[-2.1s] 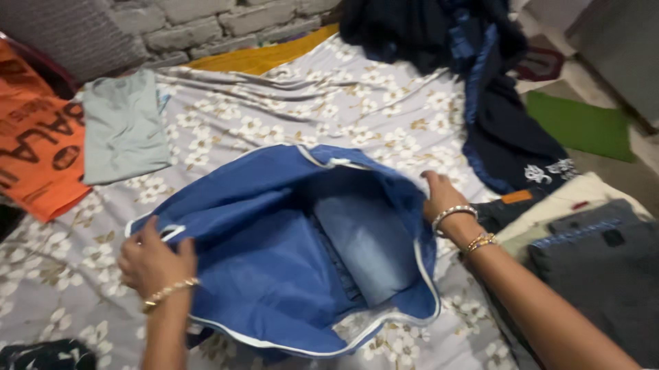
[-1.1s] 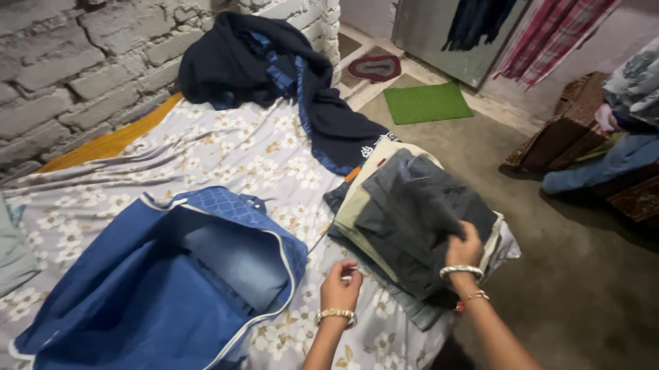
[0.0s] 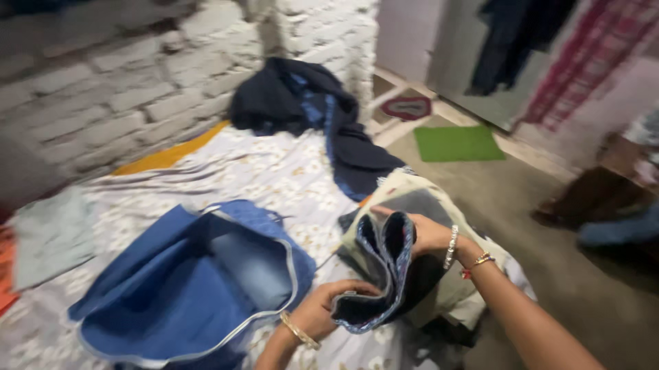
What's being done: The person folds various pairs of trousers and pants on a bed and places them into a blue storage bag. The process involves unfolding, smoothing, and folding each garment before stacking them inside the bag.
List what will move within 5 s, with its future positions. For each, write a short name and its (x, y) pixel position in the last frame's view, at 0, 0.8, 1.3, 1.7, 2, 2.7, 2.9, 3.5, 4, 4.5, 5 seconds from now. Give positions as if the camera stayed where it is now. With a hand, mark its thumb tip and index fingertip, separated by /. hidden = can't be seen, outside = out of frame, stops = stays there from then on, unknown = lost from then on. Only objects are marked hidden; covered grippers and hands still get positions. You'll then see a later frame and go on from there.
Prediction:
dark grey trousers: (396, 272) outside outside outside outside outside outside outside outside outside outside
left hand: (360, 312)/(376, 293) outside unknown
right hand: (405, 263)/(379, 209) (31, 340)/(21, 259) (171, 354)/(161, 340) outside outside outside outside (378, 323)/(373, 309) (406, 331)/(406, 310) (417, 333)/(430, 328) (436, 324)/(423, 337)

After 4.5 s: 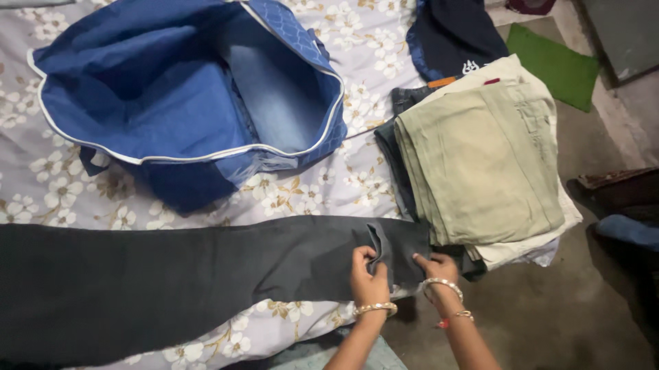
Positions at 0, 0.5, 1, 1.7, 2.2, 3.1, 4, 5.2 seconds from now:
dark grey trousers: (154, 288) (154, 296) (177, 294) (172, 289) (65, 296) (74, 276) (143, 280) (156, 264)
left hand: (381, 262)/(374, 252) (444, 288)/(430, 255) (298, 253)/(297, 238) (334, 260)/(312, 241) (157, 292)/(169, 283) (125, 278)/(106, 255) (186, 280)/(160, 251) (102, 271)/(79, 256)
right hand: (415, 258)/(427, 257) (446, 262)/(424, 266) (452, 259)/(441, 252) (445, 255)/(430, 252) (145, 298)/(140, 294) (174, 308)/(159, 269) (304, 240)/(305, 239) (182, 282)/(174, 237)

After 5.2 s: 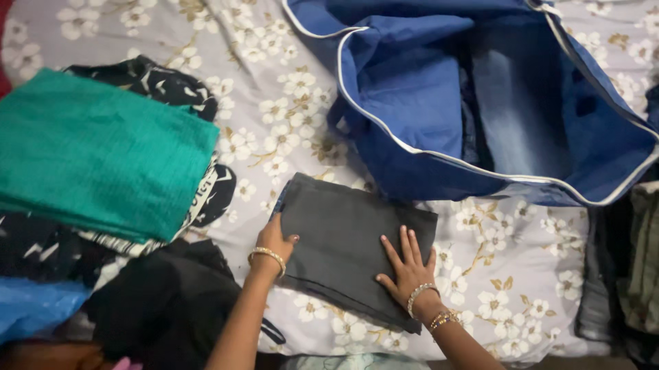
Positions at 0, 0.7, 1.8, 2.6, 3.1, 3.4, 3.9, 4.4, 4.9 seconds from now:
blue storage bag with white zipper trim: (489, 98) (489, 98) (489, 98) (480, 101) (469, 108) (470, 111) (465, 112) (491, 67) (445, 96)
dark grey trousers: (352, 250) (347, 274) (457, 123) (427, 126) (415, 148) (430, 137) (435, 123) (417, 122) (429, 124)
left hand: (297, 236)/(278, 214) (309, 253)/(296, 224) (429, 54)/(443, 42) (354, 140)/(343, 129) (377, 152)/(342, 133) (401, 66)/(353, 62) (382, 48)/(332, 62) (394, 4)/outside (416, 77)/(416, 50)
right hand: (376, 279)/(380, 232) (398, 286)/(396, 254) (498, 134)/(485, 133) (437, 157)/(421, 160) (417, 189)/(438, 213) (427, 168)/(489, 177) (394, 123)/(395, 70) (384, 117)/(385, 70) (406, 99)/(412, 60)

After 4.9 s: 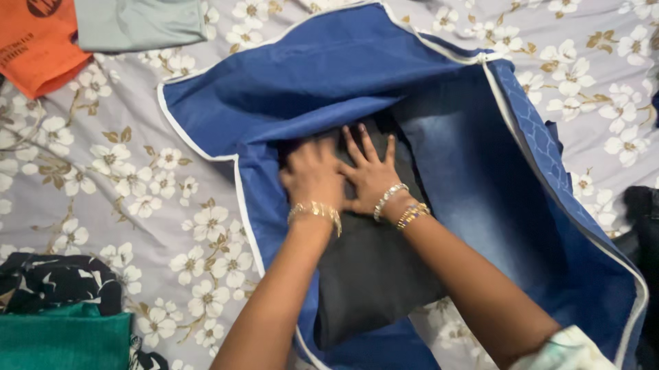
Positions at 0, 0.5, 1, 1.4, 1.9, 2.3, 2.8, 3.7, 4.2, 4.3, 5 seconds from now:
dark grey trousers: (366, 242) (364, 249) (358, 226) stops
light olive green trousers: outside outside outside outside (647, 284) outside outside (541, 350) (424, 315) (422, 313) (436, 324)
left hand: (336, 176)/(326, 143) (340, 221)/(328, 170) outside/(612, 336) outside outside outside outside outside outside outside outside
right hand: (333, 204)/(327, 153) (381, 256)/(377, 205) outside outside outside outside unknown

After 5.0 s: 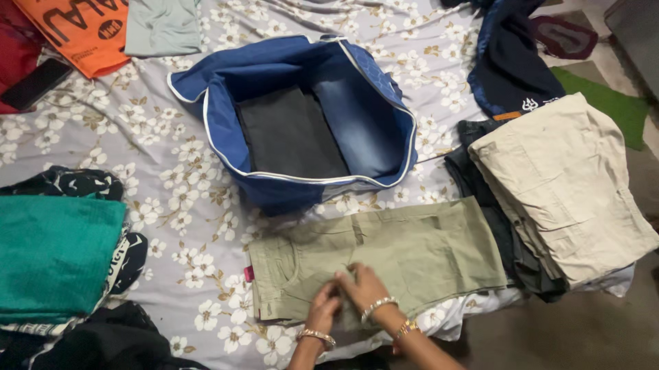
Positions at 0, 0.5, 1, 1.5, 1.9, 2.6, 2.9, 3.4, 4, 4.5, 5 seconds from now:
light olive green trousers: (376, 265) (374, 267) (321, 290) (351, 274) (262, 291) (265, 277) (266, 273) (323, 268) (225, 283) (229, 288) (229, 266)
left hand: (342, 298)/(344, 283) (285, 286)/(255, 289) (206, 290)/(187, 300) (284, 272)/(275, 261) (311, 251)/(323, 263) (271, 279)/(248, 260) (298, 284)/(273, 253) (351, 279)/(320, 254) (196, 289)/(186, 279) (194, 287)/(162, 287) (185, 293)/(197, 278)
right hand: (336, 278)/(353, 257) (418, 263)/(426, 264) (477, 228)/(492, 212) (631, 210)/(648, 198) (341, 297)/(336, 266) (372, 285)/(373, 256) (397, 255)/(407, 250) (451, 228)/(446, 226) (236, 309)/(226, 272) (291, 269)/(312, 255) (285, 268)/(278, 243)

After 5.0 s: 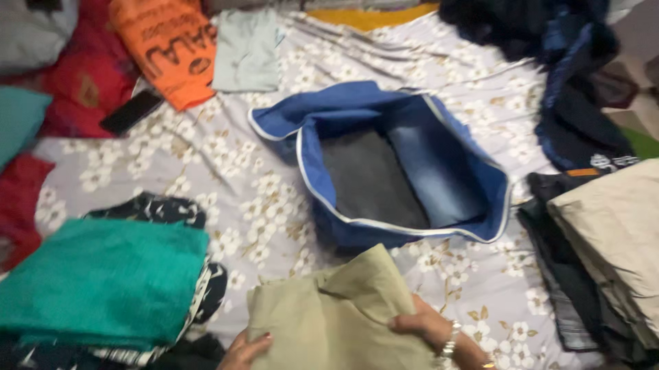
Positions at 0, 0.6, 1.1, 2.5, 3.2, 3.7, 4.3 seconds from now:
blue storage bag with white zipper trim: (391, 166) (391, 166) (391, 166) (393, 144) (396, 146) (397, 152) (397, 152)
light olive green trousers: (335, 319) (386, 203) (390, 190) (411, 177) (408, 183) (410, 178) (445, 161)
left hand: (267, 338)/(273, 320) (365, 149)/(361, 139) (385, 125)/(385, 118) (471, 216)/(466, 187) (448, 160)/(436, 147) (443, 149)/(436, 143) (625, 244)/(621, 232)
right hand: (393, 324)/(376, 295) (433, 205)/(423, 204) (411, 213)/(415, 212) (475, 202)/(493, 183) (479, 158)/(508, 133) (506, 151)/(502, 151) (655, 303)/outside

